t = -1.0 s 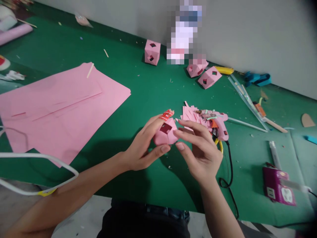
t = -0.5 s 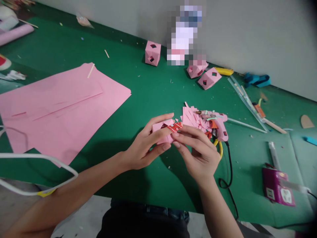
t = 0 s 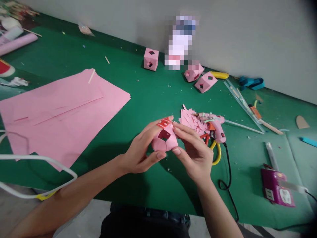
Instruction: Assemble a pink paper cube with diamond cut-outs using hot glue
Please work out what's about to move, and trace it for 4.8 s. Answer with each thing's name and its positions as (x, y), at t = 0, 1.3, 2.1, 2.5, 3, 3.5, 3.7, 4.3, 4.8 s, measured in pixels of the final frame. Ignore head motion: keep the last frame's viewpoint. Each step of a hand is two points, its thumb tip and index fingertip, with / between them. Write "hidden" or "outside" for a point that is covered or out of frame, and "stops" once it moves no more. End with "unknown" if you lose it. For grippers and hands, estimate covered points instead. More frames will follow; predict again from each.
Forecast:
pink paper cube with diamond cut-outs: (165, 138) (159, 142) (147, 119) (151, 117) (151, 126) (153, 130) stops
small folded pink paper piece: hidden (161, 156) (161, 156) (162, 138) (174, 135) (165, 141) (162, 141) (159, 139) (157, 140)
left hand: (166, 160)/(169, 122) (161, 127)/(172, 129) (140, 105)/(151, 106) (144, 106)/(155, 106) (145, 107)/(163, 116) (155, 124)/(162, 117) (157, 125)/(161, 118) (157, 124)/(161, 117) (160, 127)/(163, 120)
right hand: (171, 148)/(176, 131) (165, 149)/(167, 137) (162, 138)/(162, 126) (166, 138)/(169, 138) (172, 143)/(178, 139) (162, 150)/(164, 144) (161, 148)/(161, 142) (160, 148)/(157, 138) (164, 149)/(160, 143)

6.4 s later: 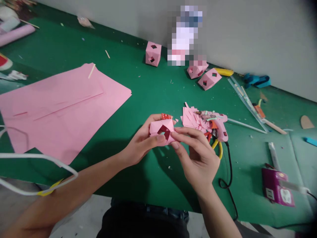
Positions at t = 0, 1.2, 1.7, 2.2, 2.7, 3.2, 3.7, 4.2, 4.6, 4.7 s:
pink paper cube with diamond cut-outs: (162, 132) (165, 132) (163, 130) (161, 143) (169, 132) (169, 132) (169, 132) (169, 134) stops
left hand: (165, 136)/(167, 120) (162, 132)/(166, 117) (153, 125)/(168, 117) (160, 116)/(175, 147) (175, 146)/(176, 123) (174, 147)/(178, 125) (174, 148)/(178, 121) (174, 150)/(179, 122) (172, 153)/(173, 109) (172, 155)/(172, 108)
right hand: (173, 142)/(172, 134) (175, 140)/(175, 131) (174, 141)/(172, 130) (169, 148)/(165, 134) (175, 138)/(176, 126) (175, 141)/(176, 127) (179, 135)/(178, 125) (179, 139)/(178, 129) (178, 143)/(179, 126) (178, 143)/(180, 124)

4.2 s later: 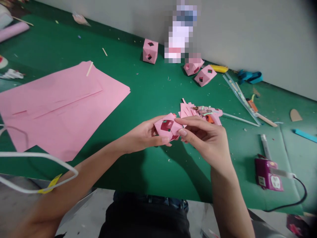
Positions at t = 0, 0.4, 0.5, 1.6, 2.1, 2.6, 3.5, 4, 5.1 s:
pink paper cube with diamond cut-outs: (168, 127) (166, 127) (166, 128) (164, 129) (168, 134) (167, 134) (166, 134) (167, 131) (175, 135)
left hand: (173, 140)/(178, 116) (172, 143)/(172, 104) (171, 145)/(170, 102) (158, 126)/(166, 109) (160, 120)/(174, 119) (164, 132)/(173, 121) (170, 134)/(172, 122) (159, 115)/(175, 119) (172, 144)/(178, 115)
right hand: (178, 131)/(176, 121) (177, 135)/(177, 118) (177, 135)/(179, 116) (179, 135)/(179, 118) (176, 136)/(175, 127) (172, 139)/(174, 131) (169, 138)/(169, 131) (161, 145)/(172, 117) (190, 127)/(174, 116)

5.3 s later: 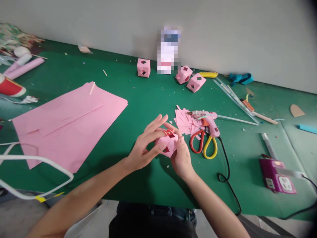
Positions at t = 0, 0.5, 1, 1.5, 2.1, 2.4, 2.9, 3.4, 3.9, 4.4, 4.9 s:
pink paper cube with diamond cut-outs: (168, 143) (167, 144) (168, 145) (168, 146) (167, 147) (166, 148) (164, 147) (162, 143) (165, 136) (167, 140) (167, 142)
left hand: (165, 146)/(172, 133) (168, 148)/(173, 138) (169, 154)/(174, 131) (169, 153)/(176, 132) (169, 153)/(174, 140) (168, 151)/(174, 146) (169, 153)/(172, 148) (161, 143)/(163, 129) (165, 148)/(164, 125) (168, 155)/(166, 125) (169, 155)/(168, 127)
right hand: (179, 135)/(166, 125) (177, 136)/(164, 127) (177, 137)/(169, 121) (173, 138)/(167, 122) (171, 140)/(165, 123) (172, 140)/(162, 123) (184, 142)/(161, 122) (171, 142)/(163, 124) (166, 144)/(169, 127) (167, 145)/(168, 136) (167, 143)/(166, 140)

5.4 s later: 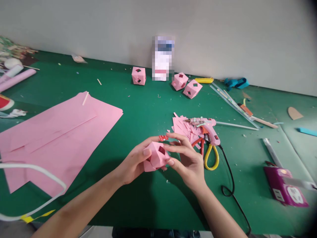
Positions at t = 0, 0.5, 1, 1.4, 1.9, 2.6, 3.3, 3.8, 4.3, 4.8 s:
pink paper cube with diamond cut-outs: (156, 157) (158, 157) (157, 159) (156, 157) (157, 158) (153, 157) (155, 159) (158, 149) (156, 146) (156, 149)
left hand: (151, 148)/(165, 140) (154, 149)/(166, 142) (155, 152)/(169, 144) (152, 148)/(167, 143) (149, 146)/(166, 144) (145, 155)/(165, 142) (153, 162)/(169, 144) (156, 149)/(159, 132) (158, 150)/(159, 134) (154, 147)/(160, 136)
right hand: (166, 160)/(165, 148) (160, 169)/(160, 155) (160, 166)/(159, 162) (164, 163)/(161, 156) (163, 165)/(162, 154) (164, 161)/(162, 156) (165, 162)/(162, 163) (174, 150)/(172, 146) (165, 151)/(164, 149) (165, 154)/(161, 157)

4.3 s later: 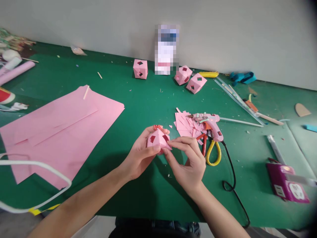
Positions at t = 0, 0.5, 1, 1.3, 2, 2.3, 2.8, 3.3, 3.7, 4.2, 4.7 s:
pink paper cube with diamond cut-outs: (158, 141) (159, 144) (160, 143) (161, 143) (161, 155) (163, 157) (163, 162) (162, 157) (165, 159) (161, 154) (162, 150)
left hand: (161, 145)/(161, 130) (157, 142)/(163, 131) (161, 137)/(165, 132) (159, 138)/(166, 130) (160, 136)/(171, 142) (165, 138)/(174, 146) (168, 143)/(174, 157) (166, 142)/(171, 152) (168, 144)/(174, 151) (167, 152)/(169, 138) (166, 160)/(170, 136)
right hand: (168, 146)/(167, 144) (168, 149)/(164, 152) (166, 148)/(165, 149) (168, 151)/(165, 152) (166, 151)/(165, 140) (168, 153)/(163, 142) (174, 153)/(169, 155) (171, 150)/(166, 148) (173, 151)/(167, 150) (172, 153)/(165, 147) (172, 156)/(168, 152)

